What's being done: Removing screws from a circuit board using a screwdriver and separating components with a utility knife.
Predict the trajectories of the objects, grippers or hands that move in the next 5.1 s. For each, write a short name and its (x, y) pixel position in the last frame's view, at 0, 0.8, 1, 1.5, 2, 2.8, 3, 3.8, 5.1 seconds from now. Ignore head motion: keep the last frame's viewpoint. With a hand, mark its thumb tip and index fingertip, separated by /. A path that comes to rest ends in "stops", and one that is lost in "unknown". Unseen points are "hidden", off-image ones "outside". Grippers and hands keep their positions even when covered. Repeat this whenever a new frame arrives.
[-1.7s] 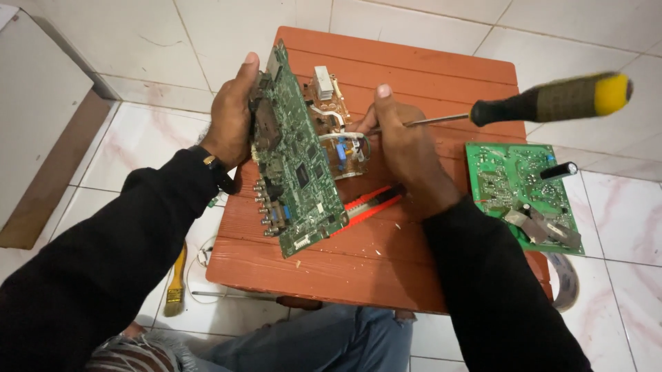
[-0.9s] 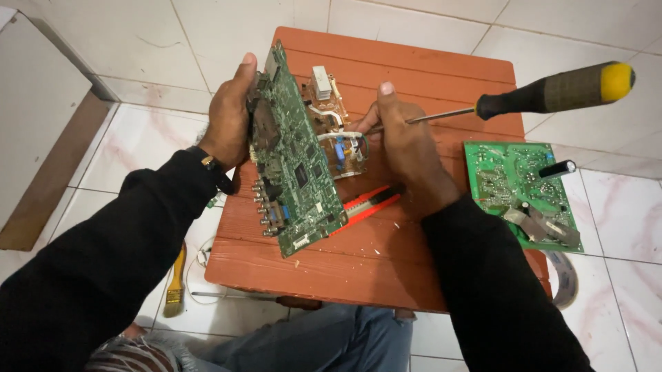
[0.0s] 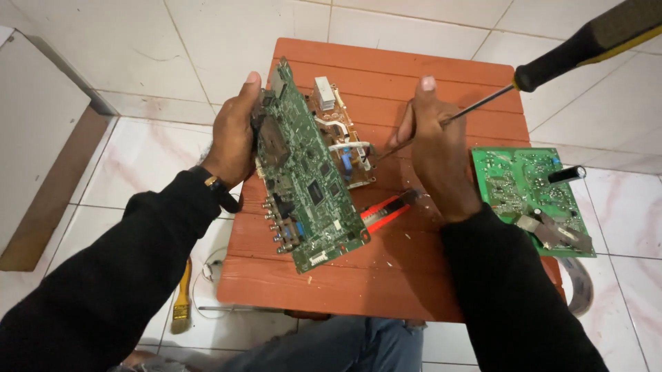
black and yellow screwdriver: (533, 74) (480, 167) (479, 162) (494, 139) (483, 143) (471, 153) (472, 151) (462, 160) (453, 167)
left hand: (251, 75)/(280, 110) (254, 68)/(281, 94) (256, 71)/(283, 98) (255, 63)/(280, 103) (255, 67)/(274, 103) (249, 70)/(273, 117) (248, 72)/(270, 119) (255, 70)/(273, 113) (251, 75)/(268, 106)
right hand: (428, 78)/(397, 141) (381, 97)/(360, 124) (378, 99)/(357, 123) (378, 100)/(353, 126) (380, 103)/(359, 127) (371, 104)/(352, 130) (368, 106)/(351, 131) (367, 105)/(349, 127) (363, 107)/(353, 128)

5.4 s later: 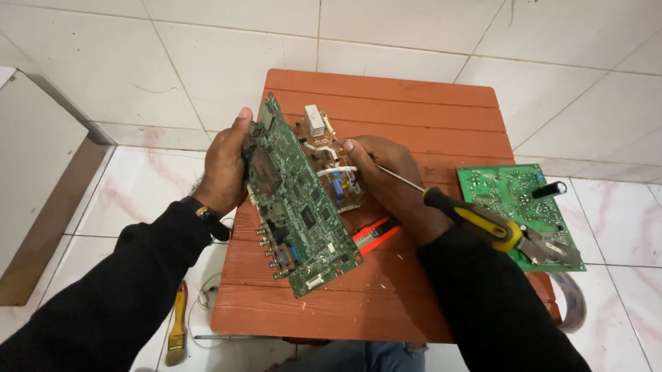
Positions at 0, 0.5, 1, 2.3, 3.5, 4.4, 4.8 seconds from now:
right hand: (348, 142)/(344, 159) (346, 142)/(341, 155) (344, 145)/(341, 157) (345, 142)/(354, 176) (344, 141)/(354, 178) (342, 140)/(353, 172) (348, 141)/(357, 170)

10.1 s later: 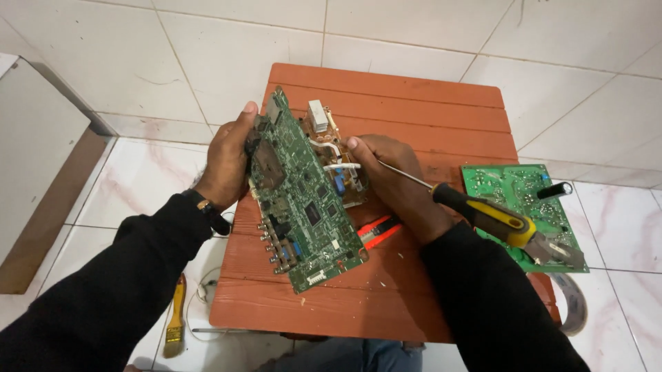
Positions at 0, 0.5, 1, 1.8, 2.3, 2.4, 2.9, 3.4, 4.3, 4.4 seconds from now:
right hand: (351, 137)/(356, 167) (348, 139)/(350, 162) (347, 137)/(358, 169) (349, 136)/(361, 168) (349, 139)/(359, 169) (351, 137)/(360, 168) (349, 138)/(347, 158) (349, 141)/(341, 145) (346, 142)/(345, 156) (347, 140)/(347, 156)

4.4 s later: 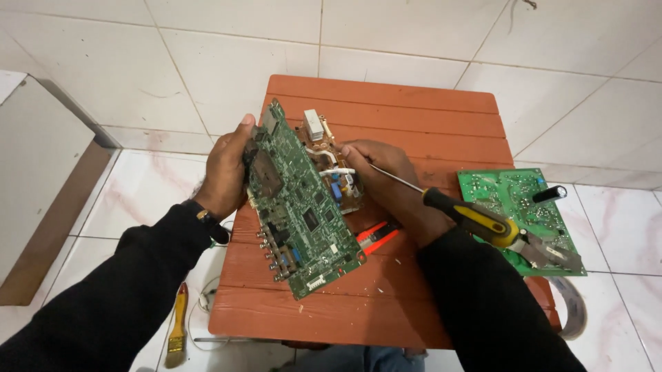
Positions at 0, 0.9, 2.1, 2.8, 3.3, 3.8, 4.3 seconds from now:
green circuit board with AV and VGA ports: (297, 203) (297, 203) (314, 214) (315, 221) (317, 215) (319, 198) (318, 152)
black and yellow screwdriver: (434, 198) (465, 166) (439, 202) (437, 203) (438, 202) (444, 204) (455, 206)
left hand: (245, 119)/(264, 150) (250, 116)/(267, 146) (269, 129)/(275, 141) (285, 214)/(311, 149) (285, 208)/(268, 177) (274, 173)/(280, 149) (255, 126)/(246, 98)
right hand: (342, 148)/(343, 164) (354, 145)/(348, 162) (357, 130)/(342, 136) (360, 147)/(344, 140) (364, 134)/(349, 136) (363, 145)/(353, 148) (375, 130)/(354, 140)

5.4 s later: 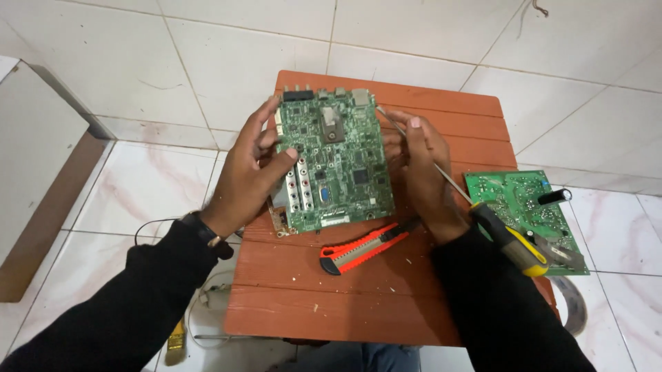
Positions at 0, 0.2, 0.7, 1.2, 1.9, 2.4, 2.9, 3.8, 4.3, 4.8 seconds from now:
black and yellow screwdriver: (480, 213) (476, 211) (494, 215) (466, 249) (502, 195) (491, 210) (476, 220) (475, 211) (498, 197) (497, 194)
left hand: (288, 152)/(270, 102) (290, 151)/(270, 106) (289, 146)/(264, 103) (290, 161)/(265, 107) (295, 168)/(266, 110) (296, 170)/(266, 110) (296, 171)/(285, 122) (298, 170)/(300, 135) stops
right hand: (416, 120)/(390, 113) (415, 120)/(391, 114) (413, 114)/(376, 109) (380, 140)/(367, 104) (368, 161)/(350, 170) (372, 158)/(351, 157) (368, 159)/(345, 158) (373, 149)/(345, 143) (377, 152)/(351, 151) (375, 155)/(350, 159)

